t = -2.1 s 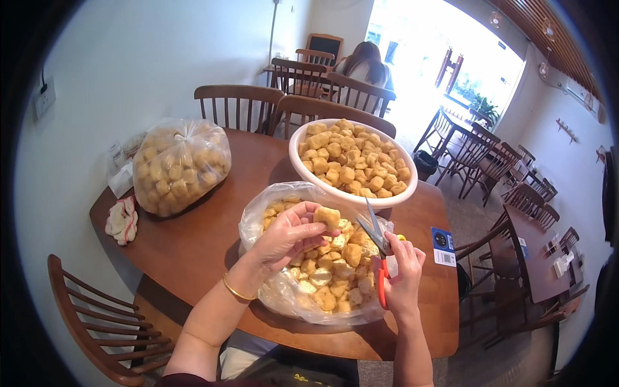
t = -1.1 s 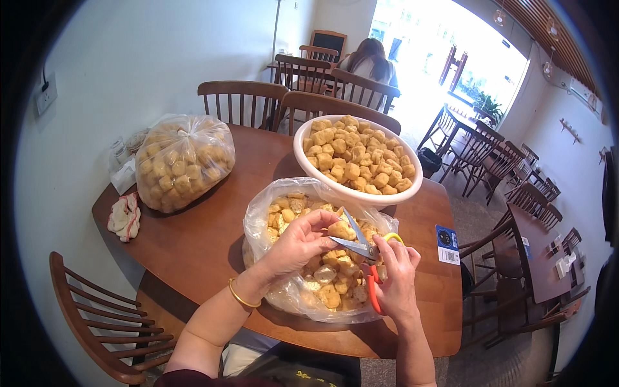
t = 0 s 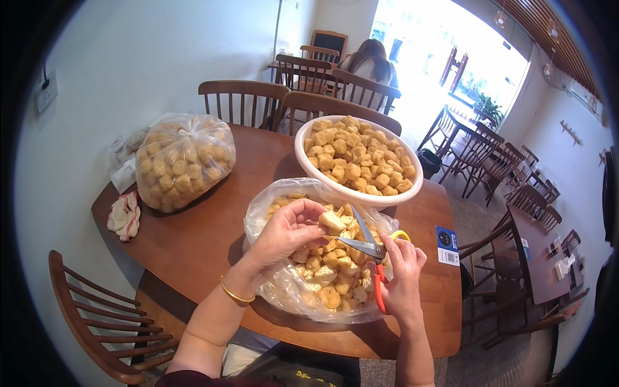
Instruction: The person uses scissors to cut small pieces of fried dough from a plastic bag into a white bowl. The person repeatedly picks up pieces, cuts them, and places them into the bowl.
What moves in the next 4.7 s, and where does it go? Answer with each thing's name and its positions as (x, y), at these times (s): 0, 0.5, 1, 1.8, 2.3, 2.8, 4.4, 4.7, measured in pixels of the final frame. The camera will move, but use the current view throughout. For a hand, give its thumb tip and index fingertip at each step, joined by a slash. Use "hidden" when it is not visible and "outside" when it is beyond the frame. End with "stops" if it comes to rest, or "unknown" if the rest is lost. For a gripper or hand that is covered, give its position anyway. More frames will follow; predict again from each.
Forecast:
scissors with red and yellow handles: (377, 251) (372, 253) (368, 255) (375, 252) (370, 254) (365, 261) (375, 250) (371, 251)
golden fried puff: (332, 223) (344, 232) (343, 226) (342, 226) (344, 229) (306, 225) hidden hidden
left hand: (325, 228)/(327, 213) (335, 241)/(339, 222) (332, 233)/(333, 223) (332, 233)/(333, 219) (333, 235)/(334, 222) (313, 228)/(317, 216) (335, 233)/(340, 213) (334, 241)/(341, 223)
right hand: (374, 267)/(382, 236) (369, 270)/(377, 239) (370, 273)/(371, 247) (370, 270)/(379, 238) (366, 271)/(373, 244) (369, 278)/(368, 254) (373, 267)/(381, 234) (369, 269)/(377, 239)

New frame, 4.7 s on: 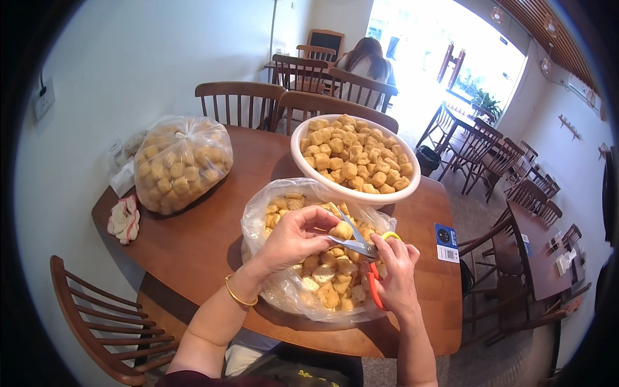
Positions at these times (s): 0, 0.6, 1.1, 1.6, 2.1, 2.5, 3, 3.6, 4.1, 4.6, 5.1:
scissors with red and yellow handles: (369, 250) (362, 256) (371, 251) (369, 253) (368, 252) (367, 253) (360, 262) (390, 239) (392, 243) (373, 250) (363, 252)
golden fried puff: (340, 230) (329, 228) (338, 225) (342, 231) (345, 232) (344, 227) (296, 217) hidden hidden hidden hidden
golden fried puff: hidden hidden hidden hidden hidden hidden hidden hidden (335, 206) (331, 222) (333, 230)
left hand: (332, 240)/(338, 222) (326, 233)/(325, 225) (329, 229)/(331, 220) (332, 235)/(334, 224) (334, 236)/(337, 228) (328, 231)/(329, 224) (308, 223)/(310, 217) (346, 170)/(347, 166) (331, 214)/(336, 191) (326, 234)/(329, 211) (327, 237)/(330, 219)
right hand: (367, 268)/(375, 237) (365, 274)/(366, 251) (366, 269)/(376, 236) (365, 272)/(373, 239) (364, 272)/(372, 241) (364, 271)/(370, 243) (365, 278)/(362, 255) (383, 251)/(394, 230) (380, 252)/(394, 229) (367, 267)/(377, 233) (364, 273)/(372, 236)

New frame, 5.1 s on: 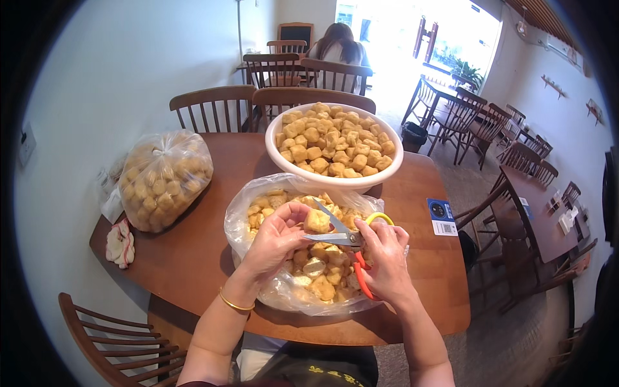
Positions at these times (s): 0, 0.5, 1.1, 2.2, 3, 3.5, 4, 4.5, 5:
scissors with red and yellow handles: (353, 239) (351, 242) (353, 249) (355, 241) (350, 248) (368, 232) (364, 228) (374, 227) (364, 235)
golden fried puff: (317, 222) (317, 216) (306, 226) (320, 222) (304, 217) hidden hidden hidden hidden
left hand: (311, 230)/(313, 211) (310, 231)/(310, 210) (303, 232)/(300, 221) (310, 231)/(311, 216) (301, 227)/(292, 208) (282, 188)/(288, 173) (291, 147)/(294, 144) (301, 197)/(305, 189) (314, 226)/(313, 200)
right hand: (358, 260)/(359, 222) (350, 259)/(355, 229) (350, 264)/(354, 240) (359, 261)/(358, 226) (354, 263)/(351, 239) (363, 248)/(371, 225) (367, 246)/(370, 222) (367, 240)/(376, 217) (362, 253)/(368, 218)

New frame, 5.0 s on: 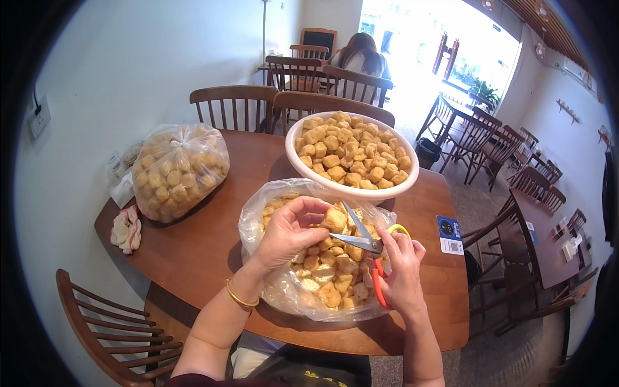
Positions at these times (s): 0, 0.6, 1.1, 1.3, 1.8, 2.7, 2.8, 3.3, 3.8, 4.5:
scissors with red and yellow handles: (375, 246) (373, 248) (365, 252) (362, 259) (373, 247) (369, 249) (370, 249) (364, 254) (369, 249) (384, 236)
golden fried puff: (334, 220) (340, 225) (332, 223) (319, 232) (329, 218) (340, 225) (340, 226) (332, 224) (284, 213) hidden
left hand: (328, 233)/(329, 207) (331, 238)/(333, 213) (324, 234)/(321, 215) (316, 237)/(315, 222) (318, 226)/(320, 208) (327, 235)/(329, 226) (327, 234)/(329, 224) (320, 226)/(316, 218) (294, 214)/(297, 204) (328, 160)/(332, 157)
right hand: (371, 264)/(380, 230) (373, 268)/(379, 231) (364, 270)/(369, 245) (363, 273)/(363, 253) (368, 266)/(378, 233) (364, 269)/(372, 238) (366, 268)/(372, 237) (363, 271)/(365, 245) (373, 266)/(373, 244) (383, 255)/(390, 232)

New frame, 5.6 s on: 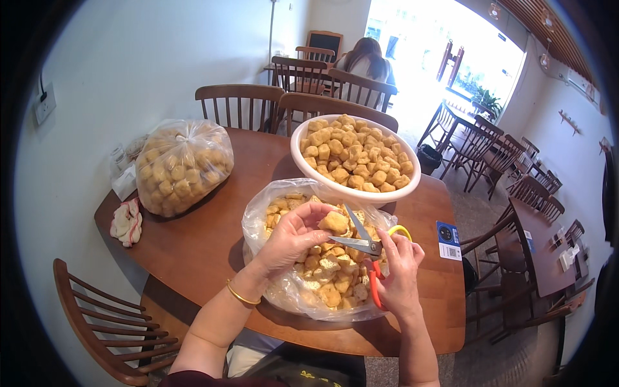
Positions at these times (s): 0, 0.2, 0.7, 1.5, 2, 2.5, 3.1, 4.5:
scissors with red and yellow handles: (374, 248) (372, 248) (367, 250) (373, 248) (370, 250) (366, 253) (388, 245) (398, 250)
left hand: (329, 233)/(334, 210) (331, 238)/(337, 213) (331, 237)/(332, 217) (326, 229)/(326, 214) (332, 236)/(336, 222) (326, 228)/(328, 224) (300, 192)/(301, 177) (291, 258)/(295, 248)
right hand: (369, 265)/(380, 230) (368, 266)/(379, 231) (366, 270)/(372, 239) (368, 266)/(379, 233) (365, 268)/(375, 237) (364, 271)/(368, 245) (384, 258)/(391, 240) (409, 263)/(414, 260)

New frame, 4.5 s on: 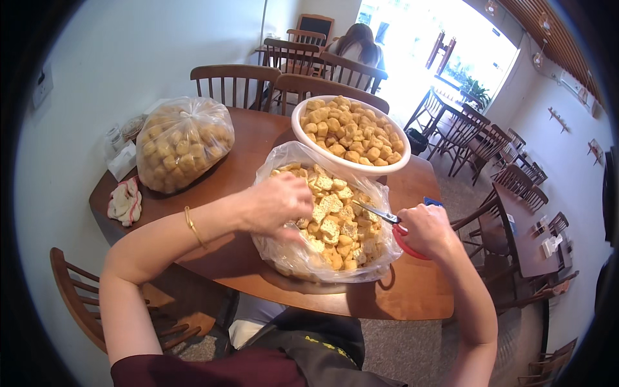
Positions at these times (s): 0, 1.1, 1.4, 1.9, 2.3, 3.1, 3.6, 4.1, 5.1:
scissors with red and yellow handles: (392, 219) (387, 219) (408, 195) (408, 203) (370, 222) (368, 221) (364, 225) (360, 228) (365, 226)
golden fried puff: hidden hidden hidden (363, 148) (325, 204) (329, 204) (333, 212) (332, 207) (336, 207)
left hand: (295, 226)/(299, 215) (287, 206)/(282, 205) (351, 152)/(347, 153) (364, 149)/(355, 144) (327, 219)/(321, 194) (327, 218)/(324, 193) (332, 225)/(327, 202) (326, 218)/(322, 204) (329, 216)/(326, 202)
right hand: (402, 230)/(406, 228) (392, 230)/(391, 215) (398, 207)/(409, 188) (395, 213)/(408, 194) (373, 239)/(373, 206) (373, 241)/(371, 208) (370, 244)/(368, 211) (365, 246)/(362, 220) (369, 244)/(369, 211)

